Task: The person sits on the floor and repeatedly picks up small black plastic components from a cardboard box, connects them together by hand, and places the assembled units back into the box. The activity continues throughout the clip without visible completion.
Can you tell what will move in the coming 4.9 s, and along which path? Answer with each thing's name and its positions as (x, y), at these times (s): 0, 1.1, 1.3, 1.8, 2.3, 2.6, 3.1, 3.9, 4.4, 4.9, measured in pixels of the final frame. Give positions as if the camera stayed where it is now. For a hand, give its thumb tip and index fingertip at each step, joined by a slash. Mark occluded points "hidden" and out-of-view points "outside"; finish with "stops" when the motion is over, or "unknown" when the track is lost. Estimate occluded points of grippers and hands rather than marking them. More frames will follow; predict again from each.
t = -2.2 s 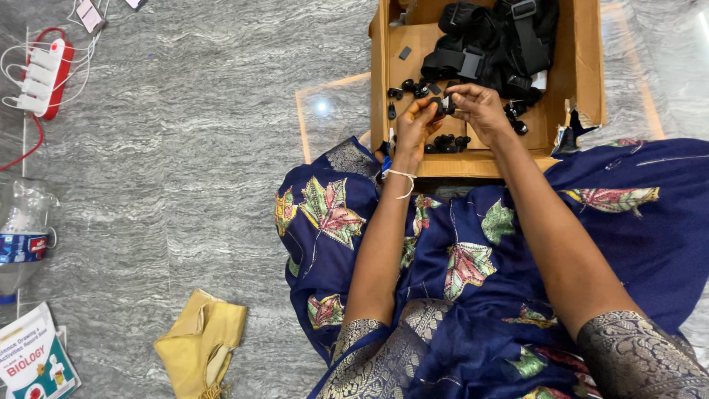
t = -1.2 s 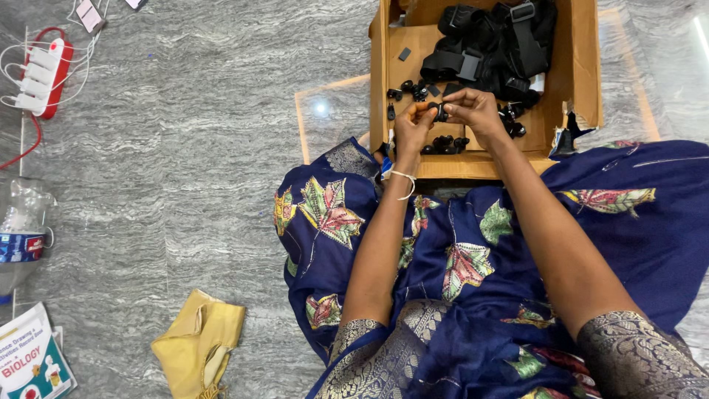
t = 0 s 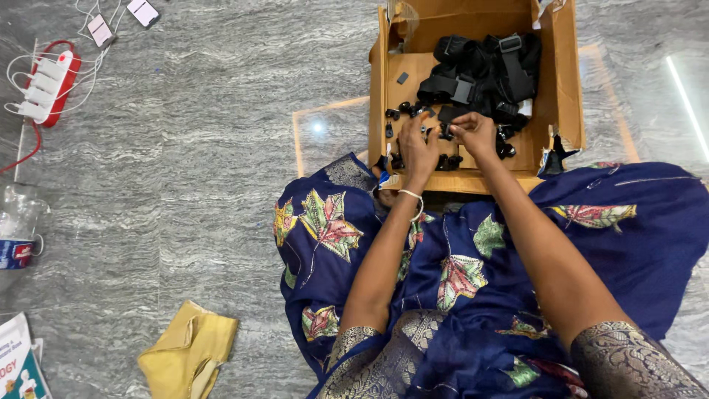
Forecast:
black plastic mount with metal bracket: hidden hidden hidden hidden hidden hidden hidden (430, 141) (424, 125) (425, 132)
left hand: (435, 128)/(425, 114) outside outside (390, 133)/(386, 129) (403, 131)/(380, 115) (404, 133)/(380, 116) (402, 132)/(380, 118) (411, 140)/(410, 129) (415, 135)/(410, 121) (418, 136)/(415, 126)
right hand: (451, 126)/(454, 123) (426, 169)/(421, 151) (426, 160)/(425, 151) (424, 134)/(421, 114) (403, 133)/(398, 111) (427, 158)/(427, 144) (438, 157)/(437, 140) (430, 144)/(429, 136) (425, 132)/(420, 121) (431, 128)/(425, 125)

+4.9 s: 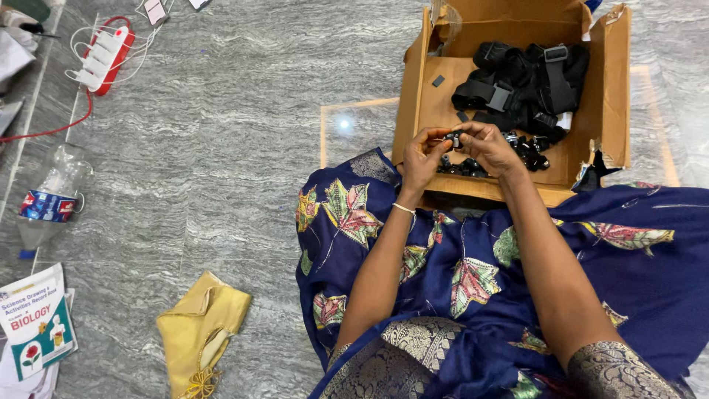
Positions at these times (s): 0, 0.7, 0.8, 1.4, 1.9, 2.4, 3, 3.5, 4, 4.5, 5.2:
small black plastic knob: (446, 139) (446, 138) (446, 138) (448, 142) (447, 138) (430, 140) hidden hidden (439, 140) (440, 146) (442, 149)
left hand: (449, 142)/(447, 132) (445, 141)/(443, 131) (445, 143)/(444, 131) (447, 147)/(446, 137) (447, 146)/(445, 131) (430, 142)/(432, 133) (429, 144)/(431, 137) (429, 143)/(430, 137) (437, 144)/(437, 137) (439, 147)/(439, 140) (438, 150)/(440, 145)
right hand: (463, 136)/(457, 132) (463, 137)/(459, 127) (461, 138)/(458, 128) (456, 146)/(455, 134) (460, 137)/(460, 128) (470, 138)/(474, 124) (418, 173)/(416, 166) (441, 168)/(444, 162) (464, 126)/(448, 121) (459, 130)/(458, 127) (444, 174)/(449, 168)

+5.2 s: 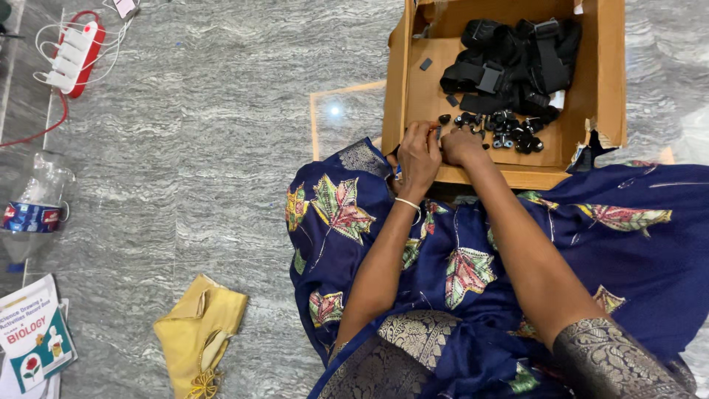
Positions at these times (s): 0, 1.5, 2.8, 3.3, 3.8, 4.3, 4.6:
right hand: (440, 152)/(445, 145) (447, 115)/(442, 112) (454, 108)/(448, 115) (461, 121)/(473, 121) (466, 131)/(475, 125) (456, 149)/(459, 136) (453, 132)/(452, 120)

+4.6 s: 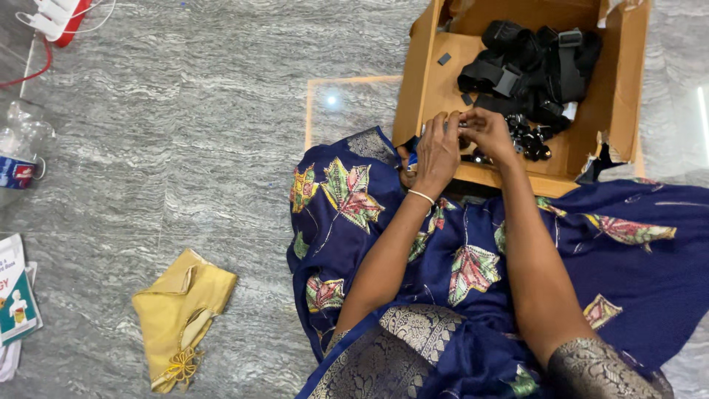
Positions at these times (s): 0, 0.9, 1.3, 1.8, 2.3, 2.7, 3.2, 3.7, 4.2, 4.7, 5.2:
left hand: (454, 134)/(455, 113) (463, 132)/(461, 117) (461, 128)/(458, 115) (461, 132)/(458, 118) (463, 128)/(462, 110) (463, 130)/(462, 112) (455, 129)/(459, 113) (451, 130)/(453, 115) (452, 147)/(458, 125) (440, 149)/(447, 132) (445, 153)/(447, 144)
right hand: (458, 131)/(459, 119) (471, 129)/(469, 118) (475, 126)/(474, 113) (469, 132)/(468, 120) (466, 127)/(467, 112) (469, 126)/(469, 110) (470, 172)/(468, 150) (446, 172)/(457, 146) (515, 135)/(518, 131) (473, 169)/(479, 151) (466, 136)/(461, 120)

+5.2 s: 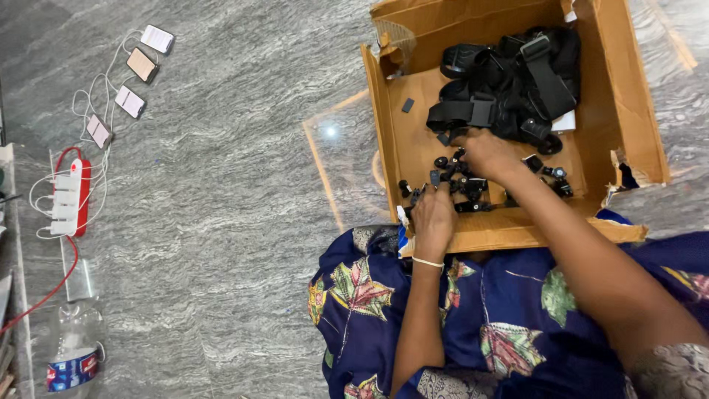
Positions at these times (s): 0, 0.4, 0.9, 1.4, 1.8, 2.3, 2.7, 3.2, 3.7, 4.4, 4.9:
small black plastic knob: hidden (446, 178) (452, 170) (447, 171) (444, 173) (443, 173) (441, 180) (435, 175) (428, 174) (442, 181) (444, 178)
left hand: (445, 199)/(444, 187) (451, 188)/(439, 168) (460, 178)/(451, 165) (456, 179)/(450, 167) (448, 181)/(445, 168) (451, 182)/(444, 169) (453, 185)/(446, 176) (445, 178)/(438, 173) (439, 178)/(425, 161) (454, 185)/(447, 173) (446, 182)/(444, 174)
right hand: (466, 160)/(454, 144) (454, 176)/(454, 163) (461, 163)/(461, 164) (462, 166)/(458, 160) (467, 160)/(459, 156) (461, 171)/(457, 161) (456, 177)/(453, 168) (464, 162)/(463, 155) (475, 193)/(466, 176) (458, 164)/(456, 165) (459, 175)/(451, 168)

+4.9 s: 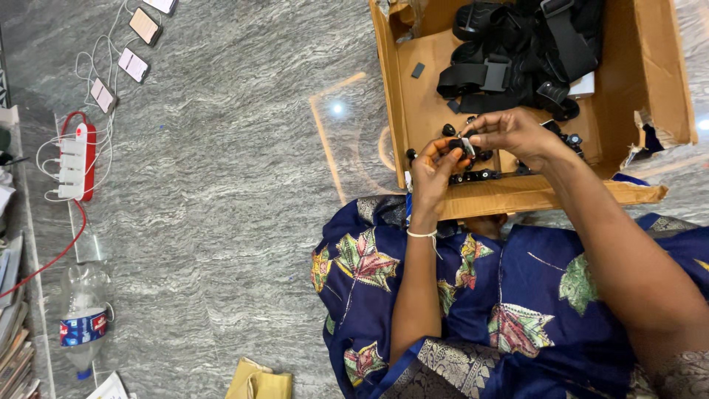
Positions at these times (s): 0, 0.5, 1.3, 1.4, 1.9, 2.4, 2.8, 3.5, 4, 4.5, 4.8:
black plastic mount with metal bracket: hidden hidden (551, 130) (546, 131) (482, 143) (462, 147) (465, 145) (466, 138) stops
right hand: (474, 142)/(465, 135) (470, 145)/(464, 135) (544, 142)/(565, 125) (539, 147)/(555, 123) (492, 157)/(488, 129) (468, 156)/(464, 136) (473, 147)/(466, 137) (478, 133)/(473, 124) (479, 132)/(474, 124) (477, 136)/(473, 125) (475, 138)/(468, 125)

